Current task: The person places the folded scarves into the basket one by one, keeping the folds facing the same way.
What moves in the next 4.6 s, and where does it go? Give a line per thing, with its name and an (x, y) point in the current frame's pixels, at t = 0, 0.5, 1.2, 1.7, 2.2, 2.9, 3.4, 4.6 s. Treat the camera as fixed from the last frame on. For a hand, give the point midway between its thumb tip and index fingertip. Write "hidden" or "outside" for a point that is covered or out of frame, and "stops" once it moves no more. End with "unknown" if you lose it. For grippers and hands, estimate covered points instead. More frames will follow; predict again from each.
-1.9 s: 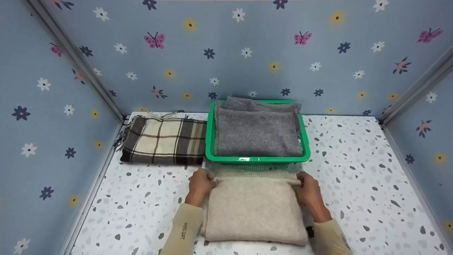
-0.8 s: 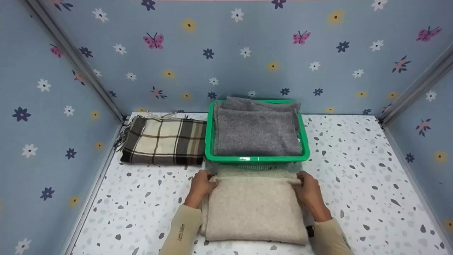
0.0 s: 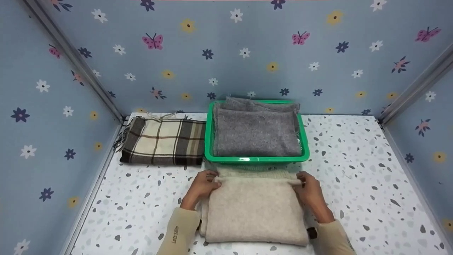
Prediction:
folded beige scarf: (255, 208) (256, 209) (255, 209) (256, 208) (260, 203) (265, 178) (266, 162) (265, 135)
left hand: (214, 177) (214, 178) (213, 174) (214, 174) (212, 173) (212, 156) (211, 141) (209, 112)
right hand: (290, 178) (290, 178) (293, 178) (292, 180) (300, 177) (312, 160) (313, 145) (316, 114)

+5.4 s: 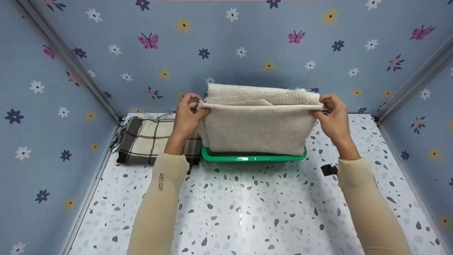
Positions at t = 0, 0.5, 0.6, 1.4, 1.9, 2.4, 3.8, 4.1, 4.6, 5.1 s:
left hand: (202, 103) (203, 106) (203, 106) (220, 125) (220, 132) (175, 132) (119, 151) (119, 152) (119, 152) (122, 160)
right hand: (309, 104) (302, 104) (300, 104) (278, 125) (277, 128) (278, 127) (234, 176) (229, 180) (226, 181) (226, 181)

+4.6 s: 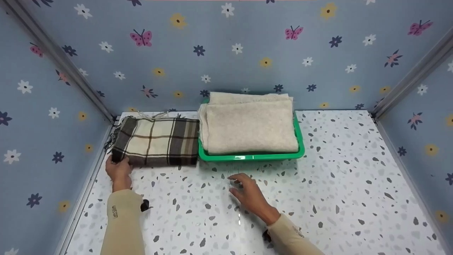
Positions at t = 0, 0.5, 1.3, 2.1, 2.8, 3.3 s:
brown and cream plaid scarf: (156, 142) (158, 144) (157, 147) (156, 150) (154, 152) (153, 154)
left hand: (114, 153) (117, 161) (116, 169) (114, 175) (114, 178) (112, 182)
right hand: (224, 180) (223, 180) (222, 181) (218, 181) (216, 180) (210, 176)

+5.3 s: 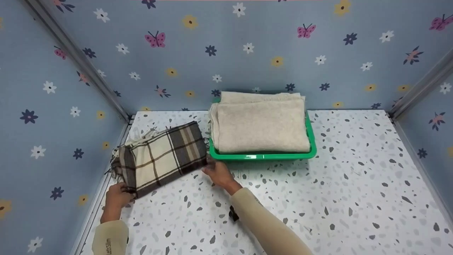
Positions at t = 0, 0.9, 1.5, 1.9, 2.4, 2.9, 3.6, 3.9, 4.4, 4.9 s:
brown and cream plaid scarf: (163, 157) (167, 163) (168, 165) (169, 166) (171, 166) (170, 167) (170, 170) (170, 172) (173, 175) (175, 179)
right hand: (200, 158) (203, 174) (204, 178) (205, 181) (206, 175) (205, 164) (205, 173) (207, 175) (209, 179) (211, 183)

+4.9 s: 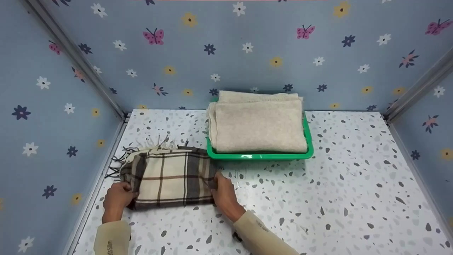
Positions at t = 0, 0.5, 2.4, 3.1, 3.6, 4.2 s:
brown and cream plaid scarf: (172, 178) (175, 181) (183, 188) (184, 188) (189, 193) (191, 195)
left hand: (129, 190) (131, 193) (132, 172) (139, 174) (145, 180) (141, 174)
right hand: (208, 182) (210, 185) (224, 165) (219, 167) (225, 172) (230, 167)

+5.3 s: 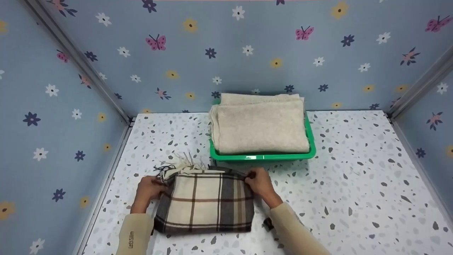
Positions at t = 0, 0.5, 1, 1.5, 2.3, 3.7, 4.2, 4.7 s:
brown and cream plaid scarf: (206, 200) (220, 202) (223, 202) (223, 202) (224, 202) (245, 204) (250, 205) (254, 204)
left hand: (162, 184) (175, 184) (176, 179) (176, 181) (177, 181) (196, 183) (200, 183) (204, 182)
right hand: (241, 175) (255, 177) (257, 174) (254, 175) (257, 176) (276, 178) (281, 178) (285, 177)

